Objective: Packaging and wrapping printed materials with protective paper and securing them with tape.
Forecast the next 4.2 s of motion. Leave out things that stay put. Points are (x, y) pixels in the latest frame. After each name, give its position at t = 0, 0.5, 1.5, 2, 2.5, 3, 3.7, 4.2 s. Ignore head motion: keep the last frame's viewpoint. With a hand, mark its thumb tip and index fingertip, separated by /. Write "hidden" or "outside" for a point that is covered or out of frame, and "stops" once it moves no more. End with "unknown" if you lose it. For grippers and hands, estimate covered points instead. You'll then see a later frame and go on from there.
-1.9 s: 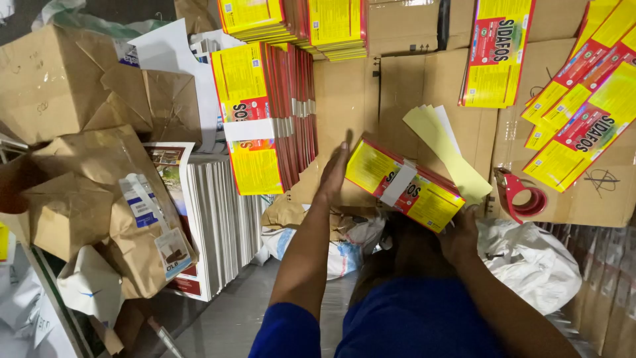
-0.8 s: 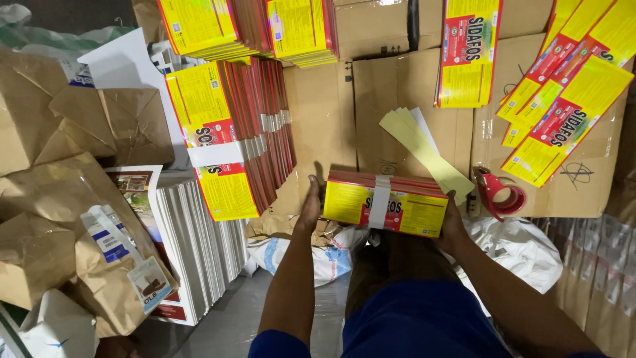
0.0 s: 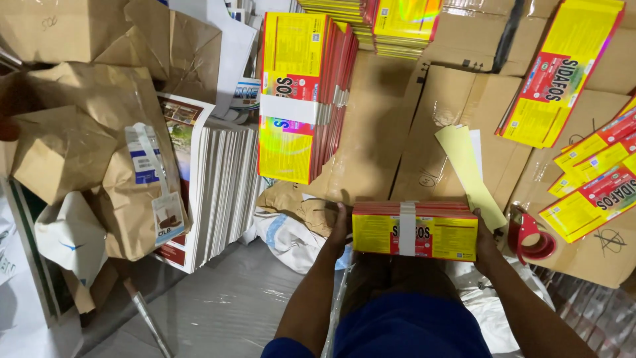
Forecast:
banded bundle of yellow and red SIDAFOS labels: (413, 232) (413, 232) (269, 131) (269, 111) (263, 106) stops
bunch of pale yellow paper strips: (471, 174) (471, 174) (471, 174) (471, 174) (471, 174) (458, 173) (441, 168) (592, 186)
left hand: (340, 205)/(359, 211) (341, 209)/(367, 211) (199, 217)/(235, 178) (213, 180)/(249, 156) (216, 190)/(259, 169) (294, 231)/(296, 235) (319, 229)/(309, 224) (327, 231)/(319, 227)
right hand: (479, 211)/(457, 213) (477, 208)/(460, 210) outside/(245, 30) outside outside (455, 205)/(488, 188) (453, 203)/(465, 189) (570, 223)/(613, 216)

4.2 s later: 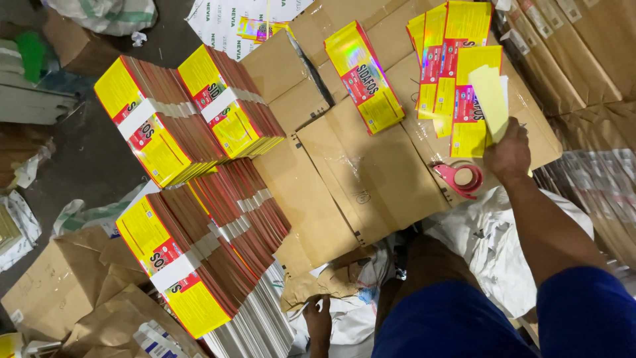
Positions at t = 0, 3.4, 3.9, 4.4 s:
bunch of pale yellow paper strips: (491, 102) (526, 84) stops
right hand: (491, 146)/(512, 118) (511, 238)/(527, 210) outside outside

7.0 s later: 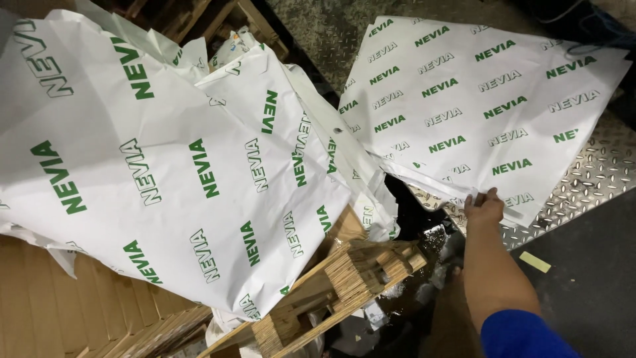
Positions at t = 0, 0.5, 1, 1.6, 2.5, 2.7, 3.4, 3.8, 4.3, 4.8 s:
white NEVIA wrapping paper sheet: (477, 109) (459, 101) (324, 214) outside outside outside outside outside outside outside
right hand: (494, 192)/(488, 190) (479, 136)/(473, 130) (382, 97)/(368, 94) outside outside outside unknown

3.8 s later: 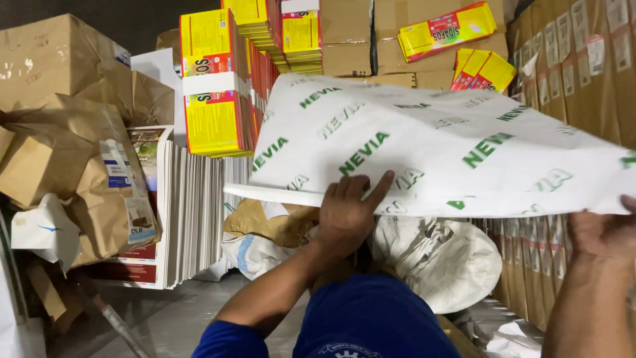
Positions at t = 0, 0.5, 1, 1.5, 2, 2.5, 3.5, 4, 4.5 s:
white NEVIA wrapping paper sheet: (427, 149) (374, 108) (362, 112) (368, 118) (393, 135) (405, 129) (358, 125) stops
red tape dispenser: hidden hidden hidden (525, 202) (522, 158) (517, 164) (517, 164) (517, 164) hidden
left hand: (367, 197)/(390, 171) (359, 181)/(384, 153) (346, 193)/(364, 162) (341, 198)/(354, 169) (387, 147)/(378, 119) (365, 188)/(348, 173) (291, 236)/(287, 229) (244, 227)/(245, 226) (207, 120)/(148, 97)
right hand: (610, 193)/(613, 146) (455, 197)/(458, 177) (438, 189)/(438, 181) (511, 218)/(513, 218) (507, 173)/(525, 162) (477, 204)/(496, 186) (464, 348)/(478, 322) (401, 249)/(401, 226) (367, 152)/(366, 129)

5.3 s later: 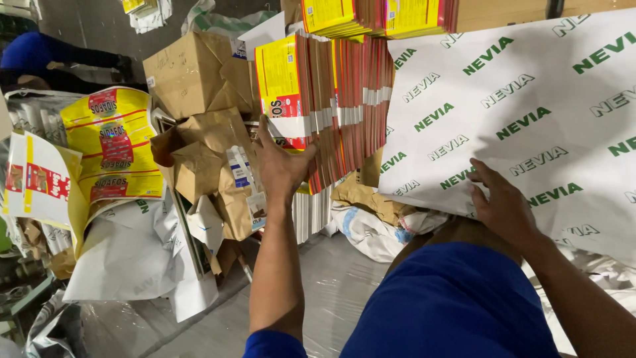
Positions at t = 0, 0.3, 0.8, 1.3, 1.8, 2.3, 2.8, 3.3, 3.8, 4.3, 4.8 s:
banded bundle of yellow and red SIDAFOS labels: (286, 115) (286, 115) (286, 115) (293, 124) (296, 126) (295, 121) (293, 123) (290, 118) (289, 124) (328, 163) (507, 166)
left hand: (316, 145)/(259, 115) (323, 146)/(256, 116) (293, 127)/(252, 121) (258, 131)/(284, 130) (269, 123)/(291, 126) (269, 118)/(288, 122) (271, 117)/(289, 121) (271, 114)/(286, 119) (268, 121)/(285, 121) (321, 175)/(315, 163) (497, 171)/(484, 160)
right hand: (473, 191)/(477, 159) (447, 186)/(446, 155) (362, 178)/(350, 146) (298, 162)/(334, 131) (292, 156)/(333, 127) (289, 150)/(327, 130) (287, 154)/(330, 128) (285, 150)/(322, 128) (287, 162)/(320, 129) (342, 225)/(358, 158) (504, 215)/(519, 182)

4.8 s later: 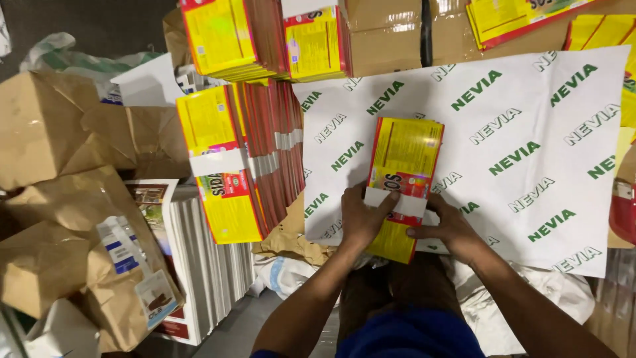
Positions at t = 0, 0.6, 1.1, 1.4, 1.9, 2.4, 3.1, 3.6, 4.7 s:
banded bundle of yellow and red SIDAFOS labels: (400, 189) (408, 166) (404, 157) (404, 159) (405, 165) (405, 165) (405, 165) (405, 165) (411, 163)
white NEVIA wrapping paper sheet: (462, 159) (462, 159) (462, 159) (462, 159) (452, 153) (452, 163) (422, 169) (448, 149) (448, 149)
left hand: (394, 198)/(380, 187) (383, 160)/(376, 158) (373, 161)/(385, 167) (372, 170)/(376, 168) (332, 202)/(307, 195) (325, 210)/(314, 197) (333, 226)/(308, 198) (345, 179)/(353, 169) (367, 129)/(385, 124)
right hand: (409, 236)/(412, 199) (437, 160)/(427, 158) (421, 165)/(409, 166) (425, 169)/(418, 166) (586, 181)/(619, 165) (565, 201)/(591, 160) (515, 230)/(541, 177) (480, 150)/(470, 141) (452, 119)/(419, 122)

